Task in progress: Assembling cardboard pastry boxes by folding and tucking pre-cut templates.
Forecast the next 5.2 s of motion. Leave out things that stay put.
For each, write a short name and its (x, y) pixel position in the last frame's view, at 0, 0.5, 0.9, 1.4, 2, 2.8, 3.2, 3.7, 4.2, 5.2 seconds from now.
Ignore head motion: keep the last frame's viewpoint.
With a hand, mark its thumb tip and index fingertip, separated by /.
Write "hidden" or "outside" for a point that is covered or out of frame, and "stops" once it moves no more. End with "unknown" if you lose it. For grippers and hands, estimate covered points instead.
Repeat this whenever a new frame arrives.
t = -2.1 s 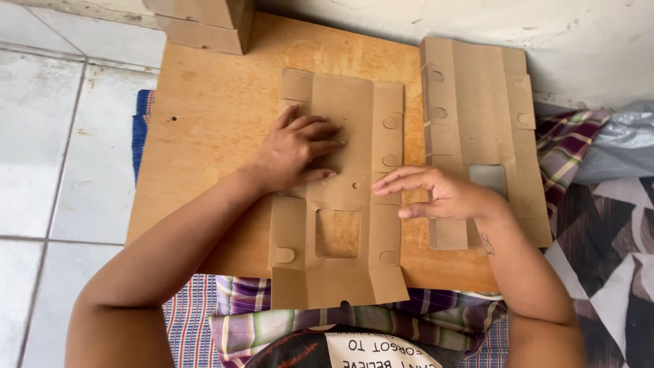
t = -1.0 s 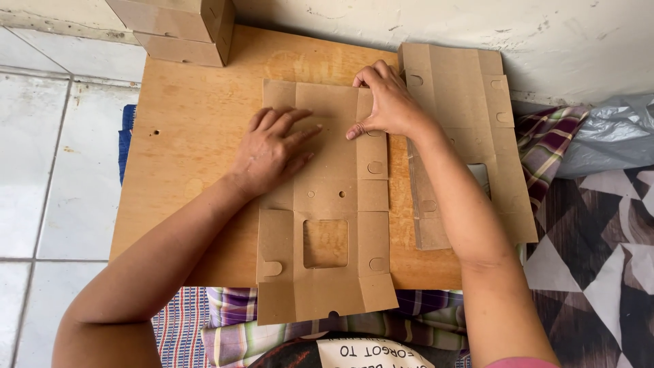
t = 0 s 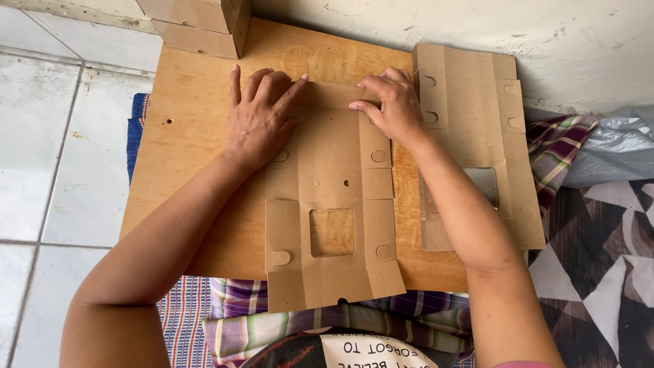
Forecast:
brown cardboard box template with window: (331, 190) (336, 186) (337, 185) (339, 182) (337, 181) (337, 179) (337, 180) (337, 183) (337, 184) (346, 140)
left hand: (294, 121)/(304, 76) (297, 113)/(306, 96) (295, 116)/(302, 108) (294, 119)/(302, 111) (304, 133)/(306, 108) (306, 134)/(301, 100) (310, 133)/(302, 101) (318, 137)/(305, 94) (318, 144)/(305, 102) (338, 178)/(347, 132)
right hand: (351, 103)/(358, 87) (350, 103)/(356, 104) (353, 114)/(355, 112) (378, 93)/(359, 104) (348, 109)/(336, 99) (358, 107)/(343, 102) (366, 102)/(362, 103) (349, 115)/(356, 97) (338, 139)/(347, 99) (383, 86)/(383, 67)

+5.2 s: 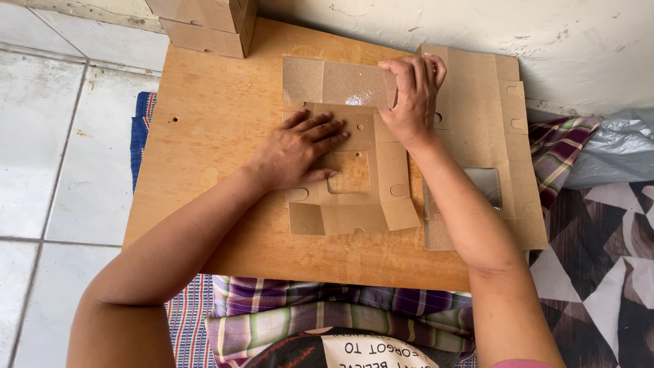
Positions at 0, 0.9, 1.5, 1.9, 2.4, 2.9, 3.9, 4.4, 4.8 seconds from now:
brown cardboard box template with window: (347, 138) (340, 128) (339, 137) (341, 142) (335, 143) (338, 155) (337, 151) stops
left hand: (339, 176)/(349, 131) (281, 119)/(287, 105) (267, 86)/(278, 76) (306, 127)/(297, 89) (318, 147)/(299, 92) (323, 150)/(318, 95) (321, 143)/(310, 100) (325, 130)/(315, 77) (314, 104)/(315, 77)
right hand: (385, 84)/(384, 65) (395, 116)/(382, 89) (392, 160)/(378, 138) (386, 171)/(372, 151) (347, 161)/(349, 110) (338, 141)/(325, 90) (340, 141)/(345, 94) (353, 122)/(362, 94) (363, 185)/(356, 88)

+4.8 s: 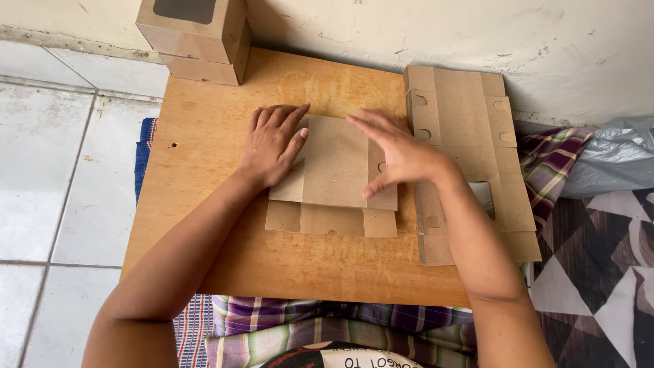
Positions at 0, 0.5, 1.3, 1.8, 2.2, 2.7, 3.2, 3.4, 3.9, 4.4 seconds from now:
brown cardboard box template with window: (333, 170) (336, 157) (332, 139) (344, 178) (337, 187) (342, 201) (344, 204) (342, 202) stops
left hand: (308, 129)/(309, 104) (266, 113)/(297, 88) (305, 140)/(279, 72) (303, 150)/(309, 141) (304, 158)/(315, 138) (295, 159)/(319, 155) (303, 137)/(312, 138) (311, 142)/(326, 137) (317, 175)/(323, 137) (323, 169)/(316, 134)
right hand: (356, 204)/(347, 113) (362, 164)/(352, 151) (389, 115)/(382, 105) (399, 212)/(382, 163) (377, 136)/(369, 134) (336, 185)/(333, 142) (333, 192)/(332, 145) (330, 190)/(334, 145) (343, 175)/(333, 136) (339, 176)/(325, 135)

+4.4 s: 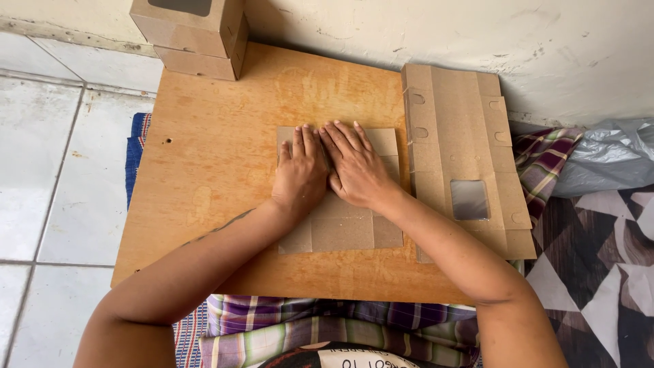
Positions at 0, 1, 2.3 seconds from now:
brown cardboard box template with window: (337, 196) (337, 192) (322, 195)
left hand: (320, 166)/(313, 130) (321, 165)/(304, 133) (286, 115)/(296, 105)
right hand: (336, 173)/(322, 131) (342, 168)/(354, 132) (362, 271)/(307, 210)

